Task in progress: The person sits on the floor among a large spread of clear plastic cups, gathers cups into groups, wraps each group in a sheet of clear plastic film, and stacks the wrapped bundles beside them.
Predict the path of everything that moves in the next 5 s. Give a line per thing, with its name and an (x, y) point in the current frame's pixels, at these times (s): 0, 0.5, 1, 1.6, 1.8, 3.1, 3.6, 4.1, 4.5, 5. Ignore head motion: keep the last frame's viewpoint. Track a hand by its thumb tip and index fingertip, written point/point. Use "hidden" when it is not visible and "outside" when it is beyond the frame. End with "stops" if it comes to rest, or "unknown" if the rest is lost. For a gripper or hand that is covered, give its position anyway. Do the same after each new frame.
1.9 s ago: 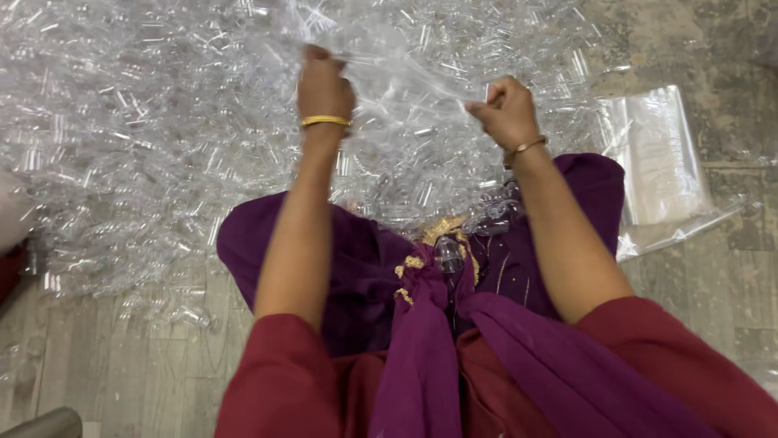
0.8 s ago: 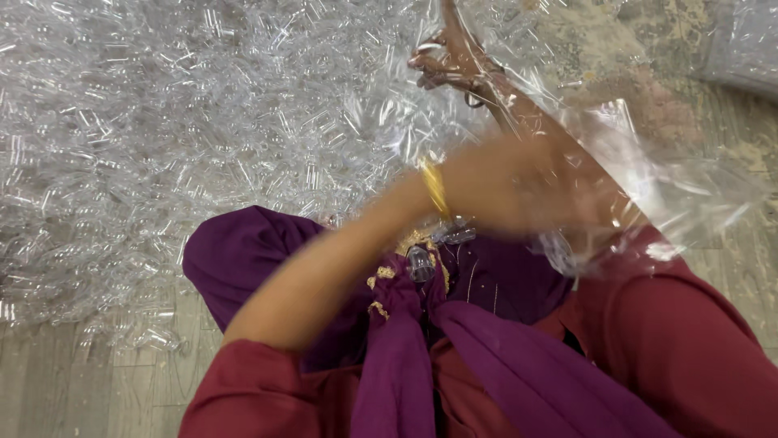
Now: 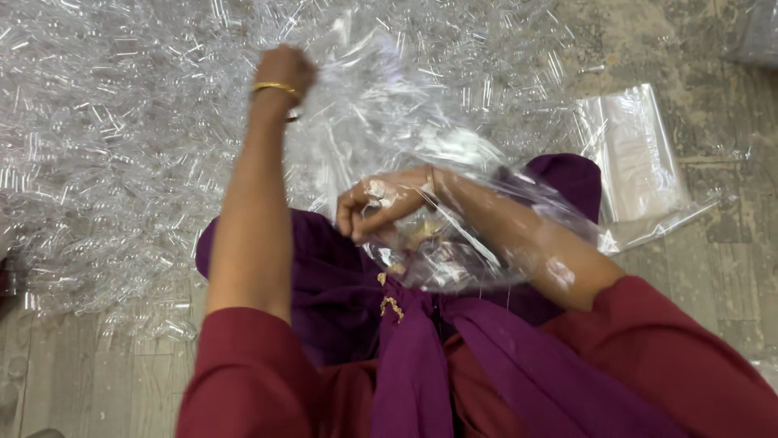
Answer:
clear plastic bag: (407, 164) (341, 256) (330, 304) stops
stack of clear plastic cups: hidden hidden hidden (358, 130) (343, 140) (340, 129) (379, 125) (396, 123) (400, 122) (416, 122)
left hand: (311, 68)/(303, 69) (340, 102)/(332, 64) (352, 141)/(344, 103) (365, 157)/(351, 94) (352, 157)/(335, 100) (355, 155)/(331, 116) (383, 152)/(373, 112) (385, 156)/(378, 117) (380, 160)/(379, 120) (393, 165)/(393, 124)
right hand: (359, 231)/(351, 229) (387, 370)/(357, 372) (411, 96)/(417, 74) (377, 96)/(372, 95) (368, 112)/(361, 110) (411, 113)/(414, 89) (438, 94)/(427, 87) (459, 106)/(462, 75) (464, 135)/(473, 91) (452, 102)/(445, 109)

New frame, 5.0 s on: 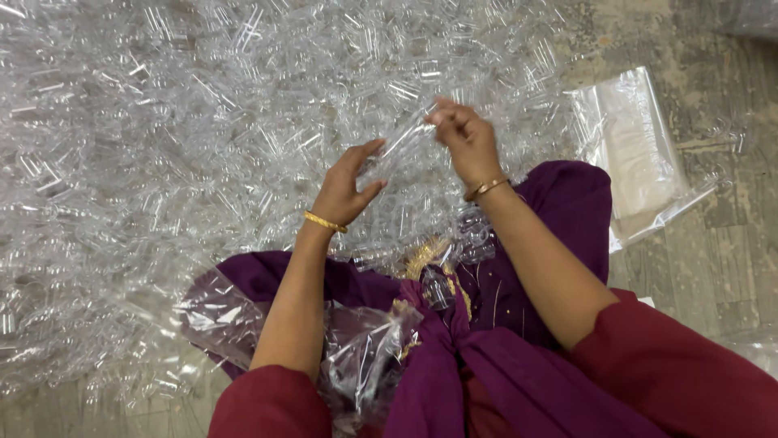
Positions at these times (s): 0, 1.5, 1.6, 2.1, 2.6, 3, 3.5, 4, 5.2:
stack of clear plastic cups: (404, 136) (364, 127) (359, 124) (363, 124) (369, 122) (356, 116) (395, 129) (386, 98) (405, 101)
left hand: (383, 184)/(379, 140) (356, 167)/(339, 132) (351, 166)/(337, 130) (358, 171)/(346, 138) (355, 175)/(333, 141) (339, 168)/(319, 131) (344, 181)/(337, 140) (378, 156)/(351, 120) (375, 166)/(353, 133)
right hand: (441, 113)/(433, 118) (447, 111)/(451, 79) (452, 107)/(450, 68) (486, 47)/(475, 33) (443, 95)/(433, 62) (434, 171)/(419, 149) (458, 81)/(453, 74) (400, 174)/(394, 135) (415, 141)/(425, 97)

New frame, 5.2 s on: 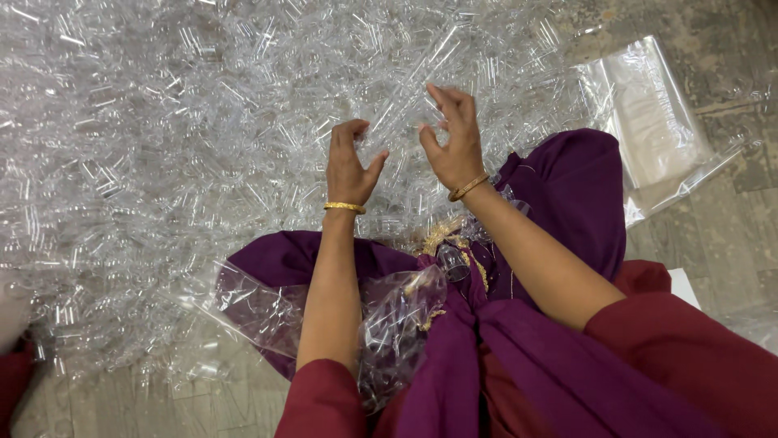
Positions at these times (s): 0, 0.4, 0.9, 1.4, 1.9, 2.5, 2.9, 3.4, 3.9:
clear plastic bag: (365, 322) (365, 322) (365, 322) (365, 322) (365, 322) (372, 271) (346, 181) (366, 158) (436, 119)
stack of clear plastic cups: (411, 88) (388, 78) (340, 62) (374, 24) (344, 22) (417, 58) (497, 63) (502, 50) (497, 97)
left hand: (387, 154)/(364, 123) (383, 143)/(353, 109) (368, 103)/(329, 70) (404, 71)/(371, 33) (405, 84)/(374, 44) (304, 181)/(305, 175) (227, 92)/(219, 86) (418, 169)/(428, 152) (458, 65)/(504, 14)
right hand: (424, 125)/(429, 81) (482, 63)/(488, 36) (474, 154)/(453, 138) (469, 153)/(448, 139) (434, 130)/(445, 95) (450, 124)/(465, 83) (509, 115)/(532, 77) (524, 121)/(554, 85) (556, 112)/(552, 78)

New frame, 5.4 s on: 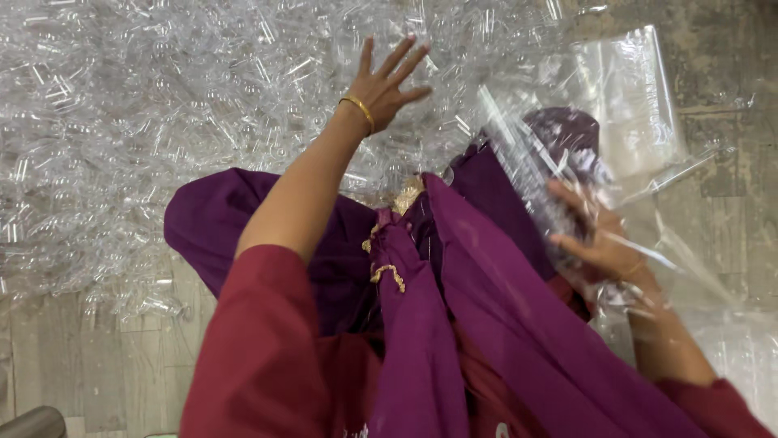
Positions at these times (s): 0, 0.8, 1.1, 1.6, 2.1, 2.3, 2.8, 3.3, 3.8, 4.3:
clear plastic bag: (577, 189) (536, 218) (531, 218) (502, 180) stops
stack of clear plastic cups: (532, 170) (471, 222) (464, 216) (458, 209) stops
stack of clear plastic cups: hidden hidden hidden hidden hidden (248, 64) (276, 92) (340, 78) (289, 71) (328, 84)
left hand: (387, 93)/(431, 89) (426, 110)/(438, 85) (384, 76)/(400, 50) (315, 93)/(315, 51) (293, 94)/(266, 54) (292, 89)/(265, 38) (265, 84)/(254, 53) (326, 79)/(323, 43) (277, 49)/(273, 33) (339, 84)/(325, 60)
right hand: (547, 242)/(549, 184) (510, 282)/(490, 233) (507, 244)/(493, 216) (698, 165)/(707, 155) (376, 105)/(383, 57) (384, 111)/(392, 66) (380, 127)/(381, 88) (370, 109)/(383, 88) (376, 127)/(378, 87) (418, 79)/(427, 42)

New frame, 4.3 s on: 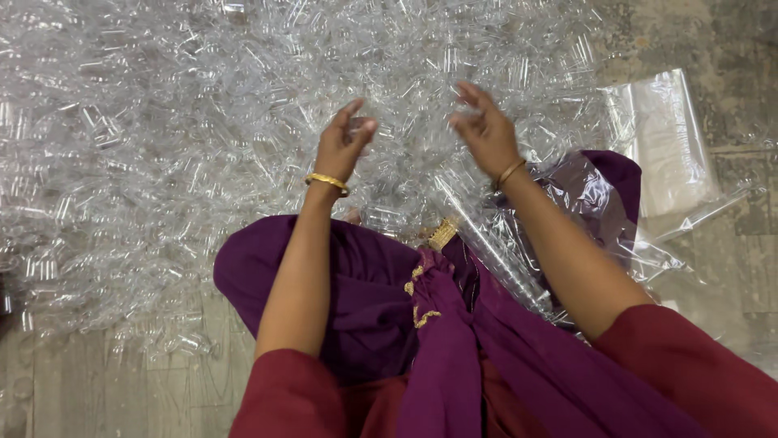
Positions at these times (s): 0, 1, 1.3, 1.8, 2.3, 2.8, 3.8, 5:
stack of clear plastic cups: (362, 122) (373, 113) (376, 110) (385, 101) (373, 99) (376, 92) (383, 89) (395, 88)
left hand: (374, 123)/(359, 98) (386, 133)/(358, 104) (387, 137)/(362, 106) (386, 142)/(362, 106) (374, 141)/(350, 105) (372, 139)/(344, 106) (371, 146)/(350, 109) (374, 153)/(356, 117)
right hand: (452, 119)/(461, 84) (427, 37)/(422, 36) (432, 49)/(434, 62) (447, 82)/(414, 47) (427, 56)/(411, 19) (430, 96)/(404, 79) (460, 109)/(458, 85) (474, 66)/(475, 64)

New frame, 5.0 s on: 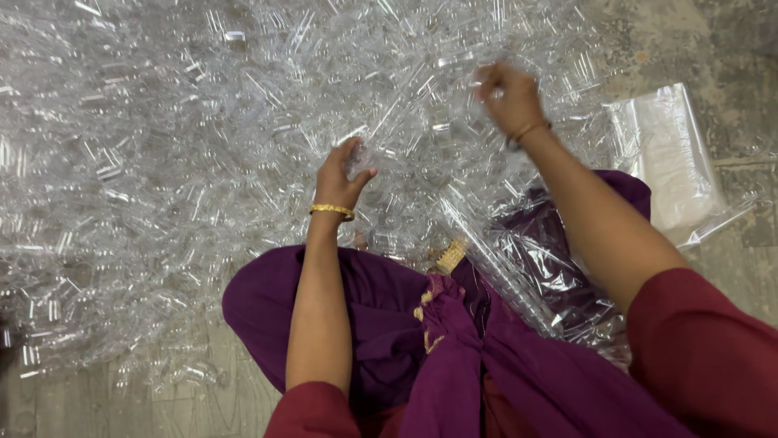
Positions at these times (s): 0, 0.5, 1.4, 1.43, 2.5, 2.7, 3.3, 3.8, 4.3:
clear plastic bag: (547, 262) (547, 262) (547, 262) (547, 262) (547, 262) (547, 262) (547, 262) (575, 235) (607, 247)
stack of clear plastic cups: (395, 107) (408, 99) (402, 76) (404, 76) (438, 95) (512, 91) (770, 342) (644, 278) (565, 243)
left hand: (376, 171)/(357, 136) (380, 173)/(361, 138) (390, 154)/(373, 120) (391, 155)/(374, 121) (415, 169)/(401, 127) (495, 152)/(486, 101) (664, 319)/(675, 308) (736, 285)/outside (621, 153)/(608, 137)
right hand: (474, 84)/(475, 82) (467, 102)/(467, 70) (411, 181)/(396, 140) (413, 181)/(396, 139) (502, 99)/(546, 39) (497, 195)/(522, 125) (748, 384)/outside (670, 311)/(683, 277) (735, 269)/(721, 252)

